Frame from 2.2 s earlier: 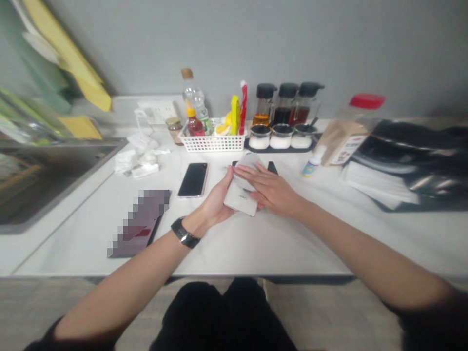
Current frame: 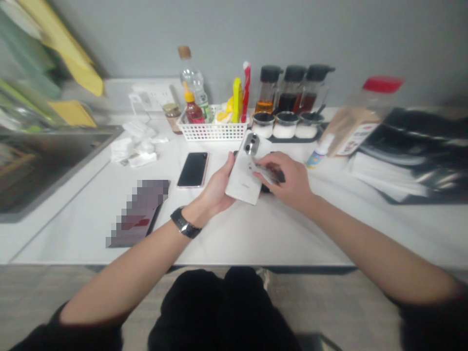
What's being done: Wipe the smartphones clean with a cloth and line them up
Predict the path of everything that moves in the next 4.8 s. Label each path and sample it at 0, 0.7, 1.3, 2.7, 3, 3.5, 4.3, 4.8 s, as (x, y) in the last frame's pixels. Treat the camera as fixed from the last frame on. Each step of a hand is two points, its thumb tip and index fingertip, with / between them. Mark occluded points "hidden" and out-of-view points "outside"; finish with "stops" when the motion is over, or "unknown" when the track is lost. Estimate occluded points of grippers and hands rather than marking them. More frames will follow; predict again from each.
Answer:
white smartphone: (246, 170) (246, 173) (248, 172) hidden (253, 175) (253, 181) (246, 181) (244, 181)
small grey cloth: (257, 172) (232, 189) (243, 184) (237, 193) (260, 162) (263, 157) (245, 169) (244, 171)
left hand: (234, 155)/(258, 153) (239, 162)/(248, 179) (237, 160)/(253, 166) unknown
right hand: (257, 174)/(251, 167) (242, 200)/(230, 203) (241, 192)/(249, 191) (238, 206)/(246, 201) (260, 162)/(267, 167) (263, 159)/(269, 162) (252, 180)/(234, 162) (253, 181)/(234, 168)

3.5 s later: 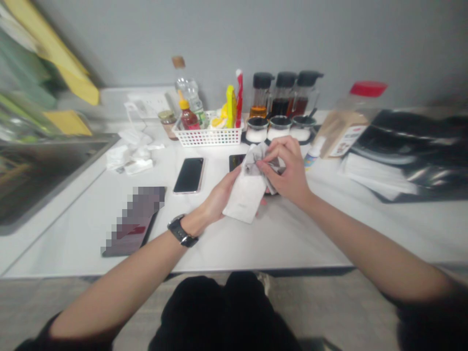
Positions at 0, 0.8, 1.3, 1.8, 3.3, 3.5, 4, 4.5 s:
white smartphone: (249, 185) (242, 185) (240, 185) (245, 191) (241, 186) (235, 181) (240, 191) (241, 189)
small grey cloth: (257, 162) (240, 174) (239, 176) (263, 170) (250, 164) (233, 184) (249, 184) (250, 184)
left hand: (242, 169)/(266, 174) (234, 166)/(252, 163) (231, 164)/(248, 159) (237, 166)/(264, 177) (229, 161)/(255, 164) (219, 157)/(245, 157) (228, 160)/(254, 162) (231, 158)/(255, 162)
right hand: (257, 163)/(263, 166) (248, 184)/(229, 167) (248, 185)/(229, 173) (252, 169)/(255, 169) (252, 183)/(240, 155) (246, 201)/(229, 183) (251, 179)/(236, 167) (250, 179)/(247, 179)

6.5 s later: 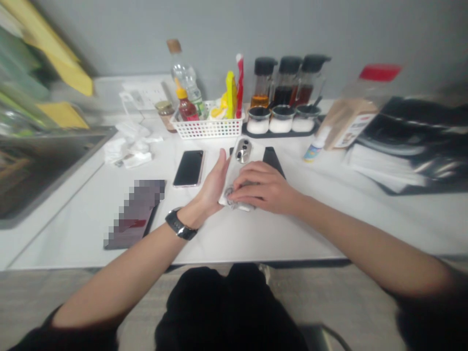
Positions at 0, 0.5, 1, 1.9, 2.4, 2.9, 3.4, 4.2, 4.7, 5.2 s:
white smartphone: (241, 175) (234, 168) (242, 174) (243, 179) (249, 188) (241, 174) (239, 172) (249, 186) (252, 192) hidden
small grey cloth: (233, 198) (243, 186) (233, 193) (232, 198) (241, 182) (240, 182) (237, 187) (257, 161) (249, 170) (241, 183)
left hand: (225, 150)/(251, 150) (221, 150)/(247, 146) (232, 155)/(253, 153) (231, 154)/(256, 155) (242, 161)/(264, 168) (232, 156)/(255, 155) (230, 155)/(254, 153) (238, 160)/(268, 173) (243, 160)/(270, 172) unknown
right hand: (239, 195)/(232, 194) (244, 190)/(240, 192) (240, 192)/(234, 193) (238, 196)/(233, 194) (245, 180)/(238, 179) (244, 179)/(239, 179) (241, 189)/(235, 187) (256, 160)/(250, 159) (250, 167)/(244, 165) (245, 178)/(237, 178)

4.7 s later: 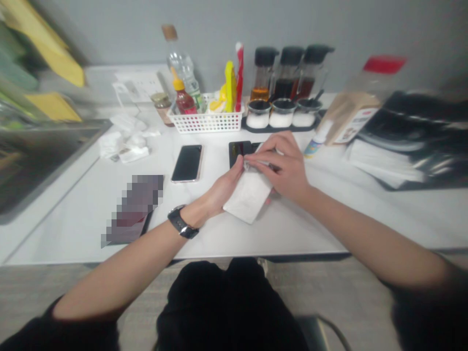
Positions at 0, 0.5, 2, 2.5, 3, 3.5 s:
white smartphone: (252, 187) hidden (249, 180) (238, 185) (236, 183) (241, 177)
small grey cloth: (249, 165) (241, 178) (265, 145) (264, 154) (265, 156) (241, 184)
right hand: (251, 162)/(244, 160) (245, 173)/(238, 173) (265, 148)/(256, 140) (264, 151)/(257, 142) (270, 148)/(257, 146) (242, 183)/(232, 181)

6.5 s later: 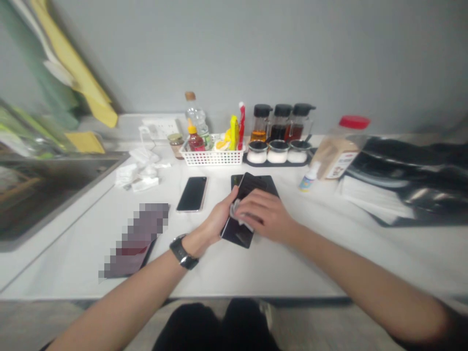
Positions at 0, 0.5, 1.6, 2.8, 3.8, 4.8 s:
small grey cloth: (238, 212) (234, 215) (259, 192) (237, 214) (248, 178) (248, 177)
left hand: (241, 185)/(245, 202) (235, 185)/(251, 194) (235, 185)/(251, 191) (237, 186)/(248, 196) (231, 184)/(246, 184) (234, 186)/(248, 183)
right hand: (241, 214)/(238, 216) (239, 219)/(237, 219) (254, 192)/(251, 194) (240, 217)/(237, 217) (250, 199)/(238, 183) (249, 204)/(239, 179)

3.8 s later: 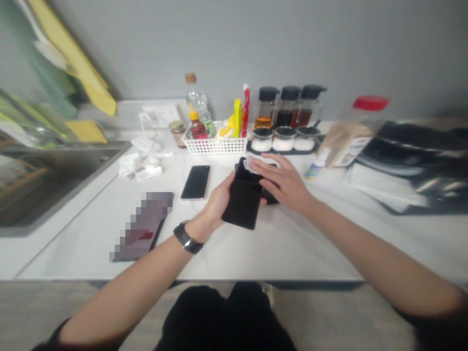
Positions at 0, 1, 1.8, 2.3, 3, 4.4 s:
white smartphone: (244, 195) (245, 196) (237, 187) (235, 185) (241, 189) (242, 190)
small grey cloth: (253, 165) (253, 163) (243, 179) (247, 180) (232, 198) (234, 206)
left hand: (235, 171)/(251, 172) (239, 174)/(252, 171) (230, 170)/(247, 167) (227, 169)/(244, 165) (232, 172)/(245, 169) (234, 174)/(248, 170)
right hand: (255, 186)/(243, 170) (254, 191)/(244, 166) (254, 201)/(239, 182) (257, 198)/(242, 183) (247, 223)/(231, 201) (249, 216)/(235, 206)

